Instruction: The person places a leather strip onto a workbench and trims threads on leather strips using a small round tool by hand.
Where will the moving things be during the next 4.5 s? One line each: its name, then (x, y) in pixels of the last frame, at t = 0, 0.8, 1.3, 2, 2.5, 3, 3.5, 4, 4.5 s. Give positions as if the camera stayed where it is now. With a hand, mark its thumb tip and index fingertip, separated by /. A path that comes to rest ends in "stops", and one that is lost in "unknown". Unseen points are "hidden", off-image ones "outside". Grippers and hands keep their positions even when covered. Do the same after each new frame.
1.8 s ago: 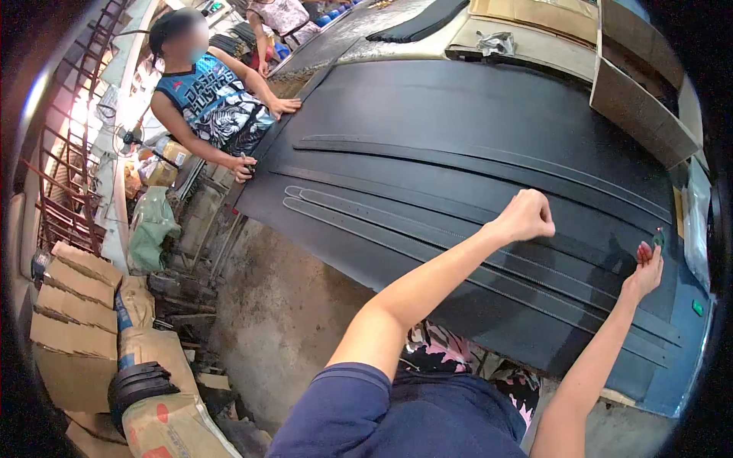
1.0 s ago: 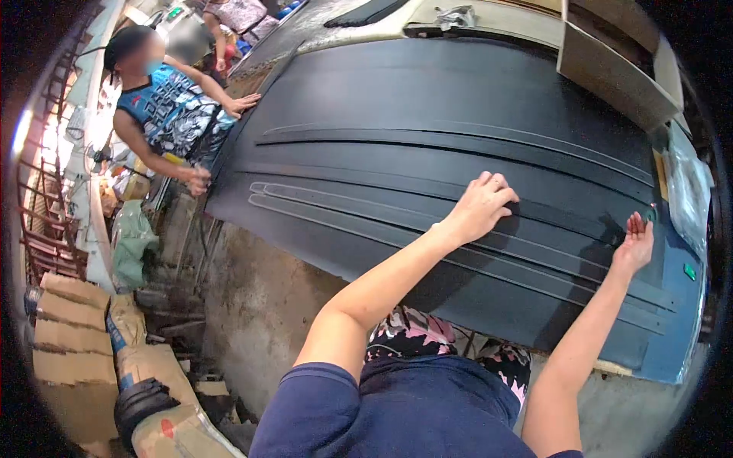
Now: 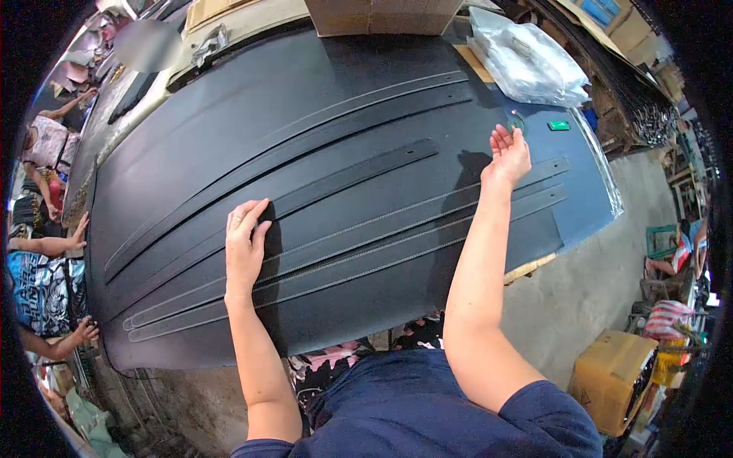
small green round coil with glowing tip: (517, 123) (481, 115) (460, 106) (480, 109) (501, 114) (514, 113) (514, 118) (480, 112) (454, 106)
black leather belt strip: (252, 218) (252, 218) (251, 219) (247, 220) (241, 217) (218, 179) (246, 156) (213, 180) (221, 162)
left hand: (265, 224)/(265, 200) (269, 223)/(255, 188) (304, 211)/(291, 188) (293, 204)/(279, 181) (283, 199)/(272, 176) (278, 151)/(265, 124) (333, 228)/(328, 196) (183, 249)/(160, 236) (150, 204)/(145, 207)
right hand: (518, 129)/(511, 128) (477, 131)/(474, 122) (466, 112)/(453, 112) (482, 116)/(483, 116) (505, 119)/(504, 117) (512, 122)/(512, 119) (515, 121)/(513, 115) (484, 125)/(472, 117) (463, 115)/(449, 112)

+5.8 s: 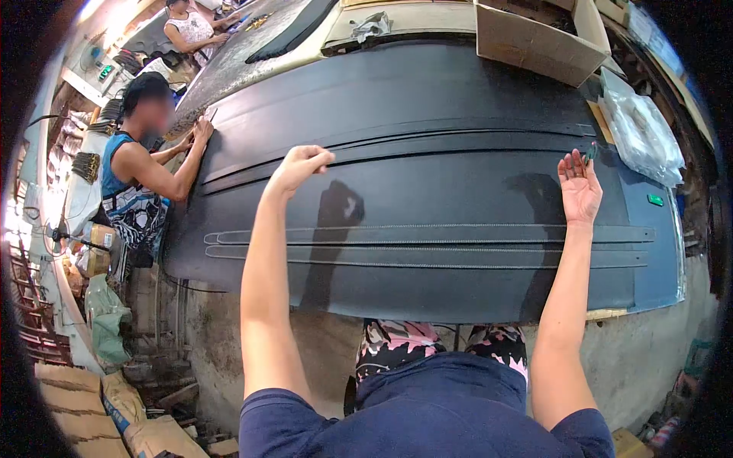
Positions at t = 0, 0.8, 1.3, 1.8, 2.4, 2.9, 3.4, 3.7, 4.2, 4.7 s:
small green round coil with glowing tip: (589, 155) (619, 268) (646, 318) hidden hidden (639, 313) (644, 305) (613, 283) (614, 289) (598, 290)
black leather belt strip with white stitching: (412, 234) (412, 234) (412, 234) (402, 238) (360, 239) (467, 236) stops
black leather belt strip with white stitching: (412, 255) (412, 255) (412, 255) (402, 254) (352, 257) (429, 262) (429, 262) (429, 262) (448, 265) (444, 262)
left hand: (331, 159)/(330, 162) (402, 285)/(418, 254) (488, 267)/(509, 247) (447, 271)/(461, 253) (416, 273)/(430, 256) (374, 271)/(384, 248) (549, 279)/(556, 257) (566, 282)/(573, 264) (574, 272)/(585, 278) (574, 277)/(577, 275)
right hand: (590, 164)/(584, 157) (629, 262)/(627, 250) (655, 316)/(655, 314) (662, 312)/(662, 303) (663, 307)/(662, 298) (650, 313)/(650, 311) (650, 311)/(654, 298) (618, 291)/(612, 291) (619, 297)/(610, 296) (602, 295)/(598, 299)

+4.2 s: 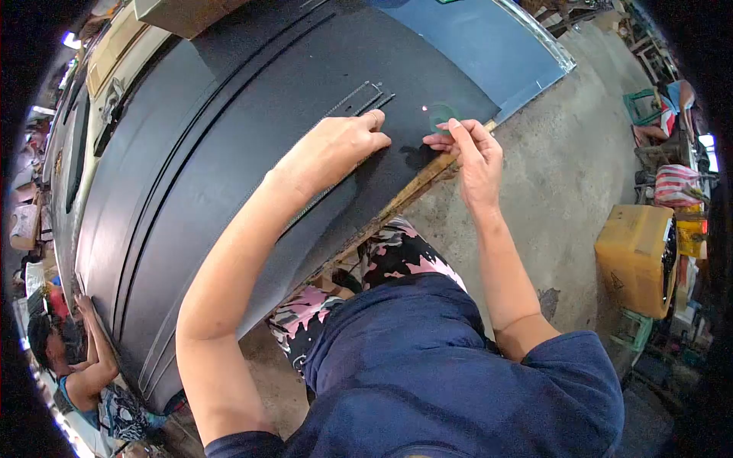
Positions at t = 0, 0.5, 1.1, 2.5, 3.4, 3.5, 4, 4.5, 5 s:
small green round coil with glowing tip: (441, 118) (417, 136) (396, 147) (397, 148) (420, 119) (423, 116) (411, 120) (386, 135) (385, 135)
black leather belt strip with white stitching: (254, 246) (251, 247) (248, 247) hidden (243, 252) stops
left hand: (365, 146)/(388, 138) (372, 149)/(373, 145) (372, 150)/(371, 147) unknown
right hand: (454, 121)/(442, 129) (428, 137)/(429, 145) (405, 153)/(415, 157) (406, 153)/(416, 157) (428, 121)/(423, 126) (431, 120)/(426, 125) (419, 122)/(418, 129) (393, 133)/(403, 139) (392, 132)/(401, 140)

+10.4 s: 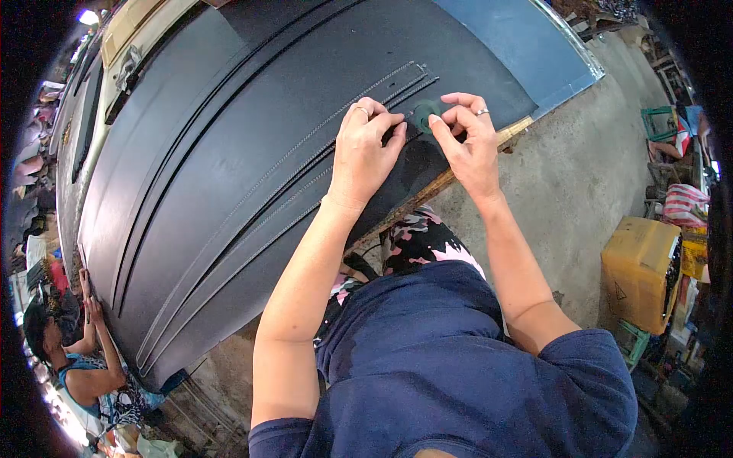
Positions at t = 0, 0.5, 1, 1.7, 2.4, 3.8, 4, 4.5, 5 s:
small green round coil with glowing tip: (426, 116) (426, 115) (426, 117) (427, 119) (453, 99) (551, 115) (556, 110) (547, 110) (498, 110)
black leather belt strip with white stitching: (261, 227) (261, 227) (261, 228) (262, 228) (262, 232) (335, 217) (340, 221) (264, 248) (260, 240)
left hand: (401, 128)/(396, 119) (399, 128)/(397, 119) (400, 128)/(396, 119) (401, 128)/(396, 119) (404, 147)/(402, 128) (391, 132)/(391, 126) (390, 144)/(392, 137) (387, 143)/(386, 132) (414, 145)/(426, 127)
right hand: (433, 122)/(443, 126) (433, 122)/(444, 126) (433, 122)/(443, 126) (432, 121)/(443, 128) (462, 100)/(456, 107) (559, 107)/(561, 104) (570, 106)/(570, 104) (567, 104)/(565, 100) (515, 120)/(509, 121)

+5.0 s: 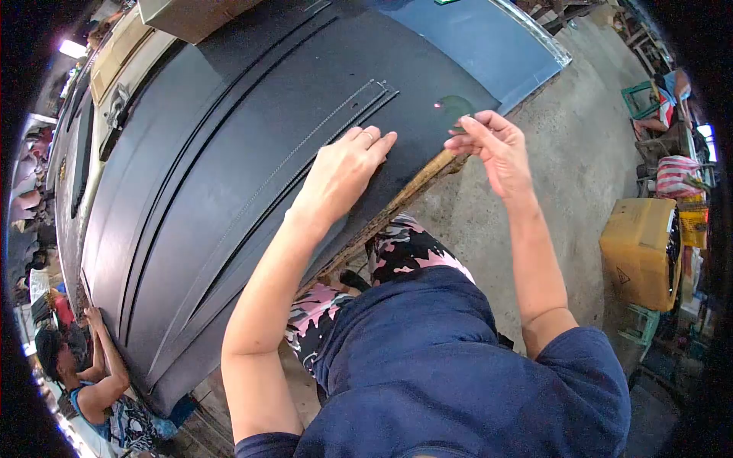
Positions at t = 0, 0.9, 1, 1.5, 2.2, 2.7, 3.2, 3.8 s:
small green round coil with glowing tip: (455, 113) (402, 157) (400, 157) (403, 155) (404, 156) (414, 143) (392, 139) (386, 138)
left hand: (380, 160)/(389, 140) (377, 159)/(377, 156) (378, 159)/(376, 155) (377, 159)/(375, 157) (370, 156)/(366, 151) (374, 145)/(370, 135) (368, 142)/(366, 137) (365, 142)/(362, 140)
right hand: (472, 120)/(467, 122) (412, 162)/(422, 167) (411, 163)/(420, 168) (410, 162)/(420, 167) (409, 164)/(419, 167) (418, 150)/(428, 156) (398, 143)/(408, 150) (391, 146)/(402, 151)

